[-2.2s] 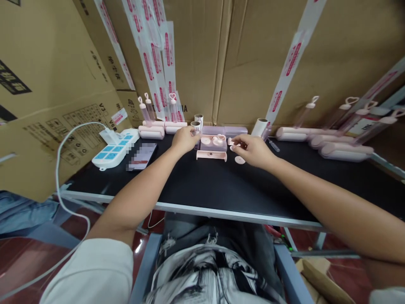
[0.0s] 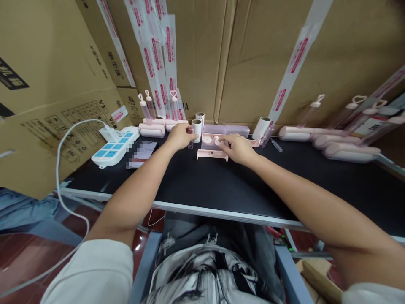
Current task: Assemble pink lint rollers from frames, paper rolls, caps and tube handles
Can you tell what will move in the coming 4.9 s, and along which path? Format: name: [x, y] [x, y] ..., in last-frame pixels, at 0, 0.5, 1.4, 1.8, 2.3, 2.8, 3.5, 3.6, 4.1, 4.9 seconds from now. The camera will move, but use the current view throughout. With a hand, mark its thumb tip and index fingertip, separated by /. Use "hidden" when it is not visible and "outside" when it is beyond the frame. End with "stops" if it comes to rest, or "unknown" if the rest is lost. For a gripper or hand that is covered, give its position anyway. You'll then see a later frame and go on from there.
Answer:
translucent pink tube handle: [190, 139] [193, 136] [216, 131] [214, 132] [217, 131] [220, 136] [221, 141] [220, 142] [219, 149] [221, 149]
pink heart-loop handle cap: hidden hidden [236, 131] [233, 133] [233, 133] [236, 136] [237, 137] [234, 138] [230, 144] [230, 146]
left hand: [197, 137]/[191, 135] [201, 132]/[194, 130] [215, 126]/[204, 127] [216, 127]/[205, 128] [216, 122]/[208, 129] [218, 134]/[208, 143] [222, 143]/[209, 151] [222, 147]/[212, 153] [228, 146]/[221, 158] [229, 151]/[225, 159]
right hand: [218, 144]/[216, 143] [220, 143]/[218, 141] [233, 133]/[243, 135] [232, 137]/[240, 137] [230, 138]/[230, 132] [232, 139]/[229, 136] [233, 138]/[230, 136] [231, 140]/[227, 138] [229, 145]/[226, 146] [230, 146]/[225, 145]

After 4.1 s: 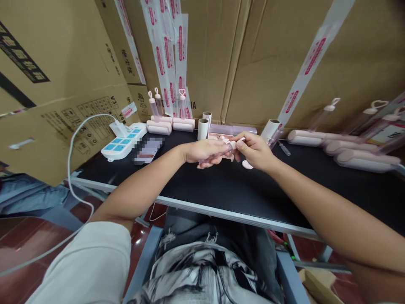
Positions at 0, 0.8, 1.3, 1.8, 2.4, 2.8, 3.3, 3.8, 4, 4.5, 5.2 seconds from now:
translucent pink tube handle: [225, 148] [226, 148] [223, 147] [199, 128] [193, 151] stops
pink heart-loop handle cap: [236, 144] [236, 145] [231, 143] [185, 116] [192, 162] stops
white paper roll: [202, 129] [202, 129] [202, 129] [202, 129] [202, 129] [202, 129] [209, 126] [230, 136] [229, 137] [228, 140] [204, 127]
round pink end cap: [226, 141] [226, 141] [226, 141] [226, 141] [226, 141] [226, 141] [226, 140] [236, 131] [233, 133] [231, 133] [200, 111]
left hand: [234, 146]/[226, 157] [235, 150]/[230, 159] [224, 153]/[224, 148] [193, 126]/[191, 111] [197, 143]/[190, 146] [199, 137]/[192, 134] [201, 125]/[201, 120] [224, 146]/[228, 122] [227, 148]/[231, 124] [229, 143]/[230, 132] [202, 113]/[203, 113]
right hand: [235, 145]/[232, 145] [236, 145]/[231, 144] [231, 138]/[231, 148] [239, 137]/[236, 137] [226, 146]/[219, 141] [226, 145]/[220, 140] [225, 145]/[223, 145] [233, 138]/[233, 137] [232, 139]/[232, 138] [232, 141]/[229, 133] [210, 139]/[210, 137]

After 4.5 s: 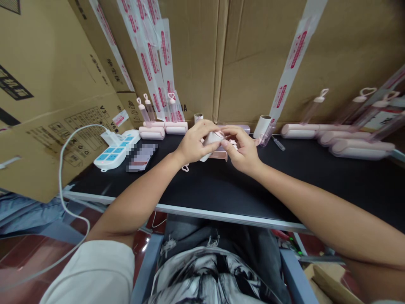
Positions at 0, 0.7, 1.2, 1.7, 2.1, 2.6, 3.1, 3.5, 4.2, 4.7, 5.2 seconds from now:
translucent pink tube handle: [186, 154] [186, 154] [186, 154] [186, 154] [186, 154] [186, 154] [186, 154] [186, 159] [189, 136] [194, 125] [208, 135]
pink heart-loop handle cap: [185, 167] [185, 167] [185, 167] [185, 167] [185, 167] [185, 167] [185, 167] [184, 166] [177, 157] hidden hidden
white paper roll: [211, 144] [191, 131] [192, 131] [200, 137] [201, 137] [210, 146] [208, 179] [211, 177] [207, 178] stops
round pink end cap: [218, 134] [188, 115] hidden hidden hidden [211, 126] [203, 165] [207, 163] hidden hidden hidden
round pink end cap: hidden hidden [208, 133] [203, 140] [204, 140] [213, 161] [215, 193] [216, 191] [212, 192] stops
pink roller frame: [218, 155] [218, 155] [218, 155] [218, 155] [218, 155] [218, 155] [218, 155] [218, 155] [210, 155] [211, 148] [231, 123]
left hand: [221, 144]/[221, 133] [191, 116]/[192, 115] [187, 119]/[188, 120] [201, 129]/[201, 129] [202, 126]/[203, 129] [208, 122]/[210, 124] [192, 143]/[188, 140] [193, 154]/[187, 148] [195, 138]/[197, 131] [195, 129]/[199, 115] [212, 140]/[215, 130]
right hand: [223, 142]/[220, 134] [203, 141]/[203, 139] [208, 138]/[207, 132] [207, 149]/[201, 138] [209, 148]/[206, 134] [208, 166]/[208, 131] [217, 198]/[201, 178] [218, 197]/[204, 170] [231, 158]/[220, 161] [225, 155]/[226, 154] [253, 118]/[249, 126]

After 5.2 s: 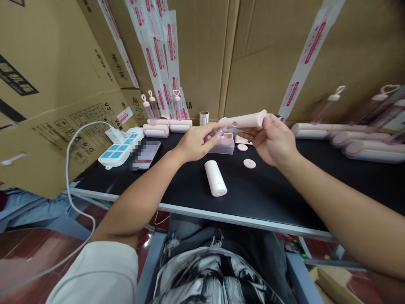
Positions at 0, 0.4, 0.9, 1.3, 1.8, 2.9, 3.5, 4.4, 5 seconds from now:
translucent pink tube handle: [216, 133] [218, 134] [219, 134] [221, 137] [226, 140] [227, 145] [227, 146] [206, 121] [207, 139]
white paper roll: [215, 178] [215, 178] [215, 178] [215, 178] [215, 178] [215, 178] [215, 178] [215, 178] [246, 129]
round pink end cap: [220, 193] [220, 193] [220, 193] [220, 193] [220, 193] [220, 193] [220, 193] [220, 193] [242, 152]
pink roller frame: [242, 122] [241, 129] [240, 128] [241, 124] [244, 127] [238, 129] [237, 132] [214, 111] [212, 136]
left hand: [219, 139]/[223, 128] [221, 137]/[222, 131] [222, 142]/[224, 132] [222, 143]/[226, 133] [229, 146]/[230, 140] [234, 146]/[234, 145] [233, 147]/[237, 144] [215, 119]/[213, 120] [220, 130]/[205, 148]
right hand: [266, 116]/[259, 125] [260, 125]/[256, 130] [261, 122]/[255, 129] [249, 129]/[242, 129] [238, 136]/[238, 138] [231, 154]/[233, 131] [230, 149]/[231, 136] [215, 166]/[212, 158] [242, 139]/[248, 109]

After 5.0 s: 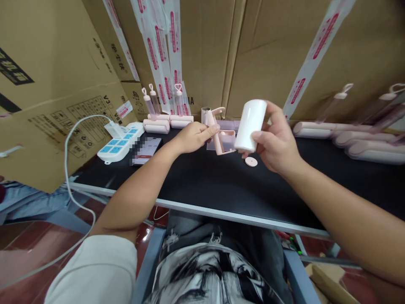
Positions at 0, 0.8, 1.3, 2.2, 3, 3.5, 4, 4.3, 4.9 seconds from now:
translucent pink tube handle: [209, 135] hidden hidden hidden hidden hidden hidden [205, 121] [209, 124]
pink heart-loop handle cap: hidden hidden [181, 144] hidden hidden hidden hidden [189, 155] hidden
white paper roll: [251, 126] [235, 139] [240, 142] [240, 144] [242, 136] [235, 136] [240, 125] [219, 100] [227, 105]
pink roller frame: [215, 133] [219, 139] [225, 140] [224, 139] [229, 133] [222, 129] [227, 129] [211, 112] [217, 116]
translucent purple roller cover: [225, 144] [225, 144] [225, 144] [225, 144] [225, 144] [225, 144] [225, 144] [225, 144] [251, 116]
left hand: [223, 126]/[207, 145] [228, 138]/[208, 147] [233, 141]/[214, 146] [243, 149]/[225, 139] [236, 145]/[233, 129] [235, 138]/[226, 125] unknown
right hand: [246, 136]/[252, 105] [249, 125]/[235, 117] [249, 122]/[220, 136] [225, 155]/[225, 137] [231, 141]/[230, 138] [223, 149]/[227, 137] [237, 132]/[235, 128] [229, 148]/[224, 133] [250, 126]/[247, 113]

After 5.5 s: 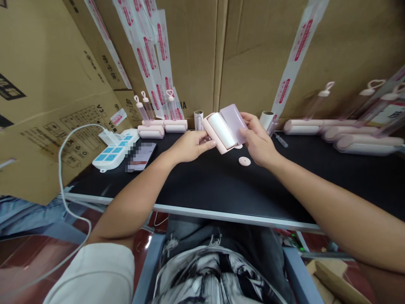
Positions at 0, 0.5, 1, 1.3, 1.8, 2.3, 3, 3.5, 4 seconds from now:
translucent pink tube handle: [206, 140] [207, 142] [206, 142] [206, 143] [207, 144] [200, 159] [220, 139] [229, 129] [370, 65]
pink heart-loop handle cap: hidden hidden hidden hidden hidden [190, 167] [222, 121] [237, 108] outside
white paper roll: [222, 130] [223, 132] [224, 133] [224, 134] [223, 136] [216, 133] [219, 168] [218, 161] [318, 110]
pink roller frame: [213, 136] [214, 138] [214, 139] [214, 140] [214, 141] [209, 137] [217, 162] [219, 156] [320, 103]
translucent purple roller cover: [234, 123] [232, 126] [229, 130] [227, 132] [224, 136] [219, 133] [220, 172] [217, 166] [314, 114]
left hand: [219, 143]/[211, 146] [219, 145]/[212, 148] [218, 146]/[214, 147] [218, 147]/[214, 148] [219, 148]/[212, 150] [217, 148]/[214, 153] [215, 139]/[210, 152] [209, 130]/[202, 142] [208, 128]/[200, 140]
right hand: [237, 129]/[234, 114] [238, 129]/[234, 116] [236, 132]/[232, 118] [232, 137]/[227, 121] [227, 142]/[222, 125] [223, 152]/[214, 141] [217, 153]/[215, 151] [222, 144]/[226, 145] [335, 93]/[342, 95]

